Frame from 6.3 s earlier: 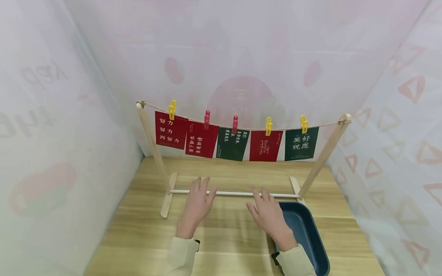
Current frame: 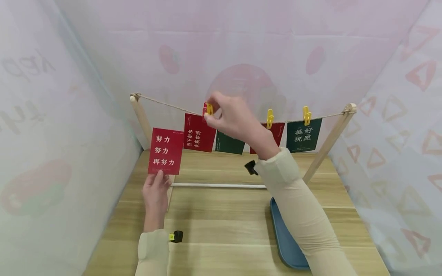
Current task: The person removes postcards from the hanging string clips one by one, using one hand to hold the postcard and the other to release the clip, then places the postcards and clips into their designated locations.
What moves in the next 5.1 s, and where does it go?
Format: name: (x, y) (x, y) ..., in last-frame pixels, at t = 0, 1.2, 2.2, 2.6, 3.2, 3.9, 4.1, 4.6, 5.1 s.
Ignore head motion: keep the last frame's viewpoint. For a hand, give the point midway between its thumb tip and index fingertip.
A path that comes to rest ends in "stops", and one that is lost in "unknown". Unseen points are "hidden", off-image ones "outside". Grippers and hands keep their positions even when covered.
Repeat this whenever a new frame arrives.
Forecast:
red postcard with three lines of text: (166, 151) (168, 194) (188, 229) (187, 232) (181, 237) (180, 240) stops
yellow clothespin: (209, 110) (277, 188) hidden hidden (284, 211) (288, 215) stops
left hand: (156, 168) (162, 210) (173, 241) (171, 248) (162, 253) (160, 231) (166, 218) (171, 186) (170, 159)
right hand: (201, 114) (267, 189) (277, 208) (276, 210) (278, 207) (265, 183) (260, 172) (236, 140) (220, 120)

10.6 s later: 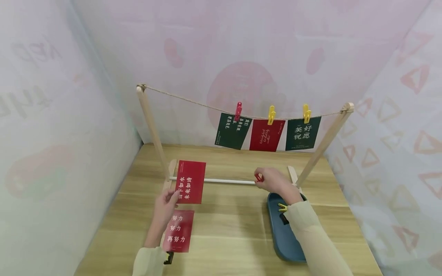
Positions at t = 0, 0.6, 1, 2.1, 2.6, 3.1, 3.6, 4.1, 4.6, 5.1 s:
red postcard with two lines of text: (190, 182) (181, 201) (176, 215) (171, 230) (170, 231) (173, 233) (181, 242) stops
red clothespin: (259, 178) (271, 193) (280, 209) hidden hidden hidden (286, 221) stops
left hand: (174, 191) (170, 205) (164, 218) (159, 235) (157, 238) (156, 234) (160, 227) (166, 208) (182, 191) (187, 177)
right hand: (249, 182) (265, 197) (275, 213) (279, 218) (278, 218) (278, 218) (279, 209) (276, 185) (275, 165) (268, 151)

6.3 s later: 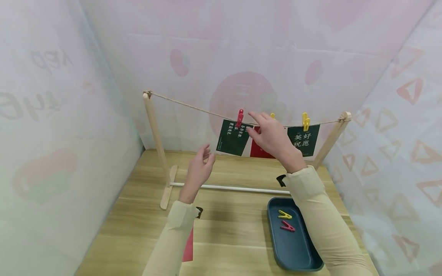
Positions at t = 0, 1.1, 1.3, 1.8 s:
left hand: (206, 149) (217, 140) (217, 142) (214, 145)
right hand: (241, 122) (231, 115) stops

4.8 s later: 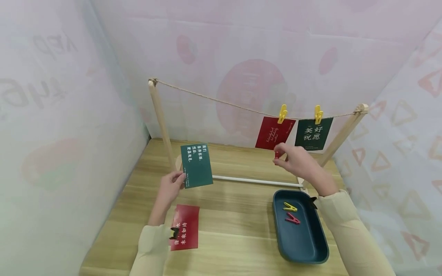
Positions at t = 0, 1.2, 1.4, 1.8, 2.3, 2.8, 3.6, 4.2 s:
green postcard with small text: (197, 166) (185, 208) (184, 214) (184, 224) (185, 227) stops
red clothespin: (277, 156) (289, 212) (286, 222) (287, 227) (285, 227) (287, 228) (292, 231) (292, 231)
left hand: (180, 174) (168, 214) (167, 219) (167, 227) (167, 233) (167, 225) (176, 200) (192, 190)
right hand: (268, 158) (279, 216) (279, 226) (280, 230) (278, 226) (281, 223) (293, 191) (295, 161)

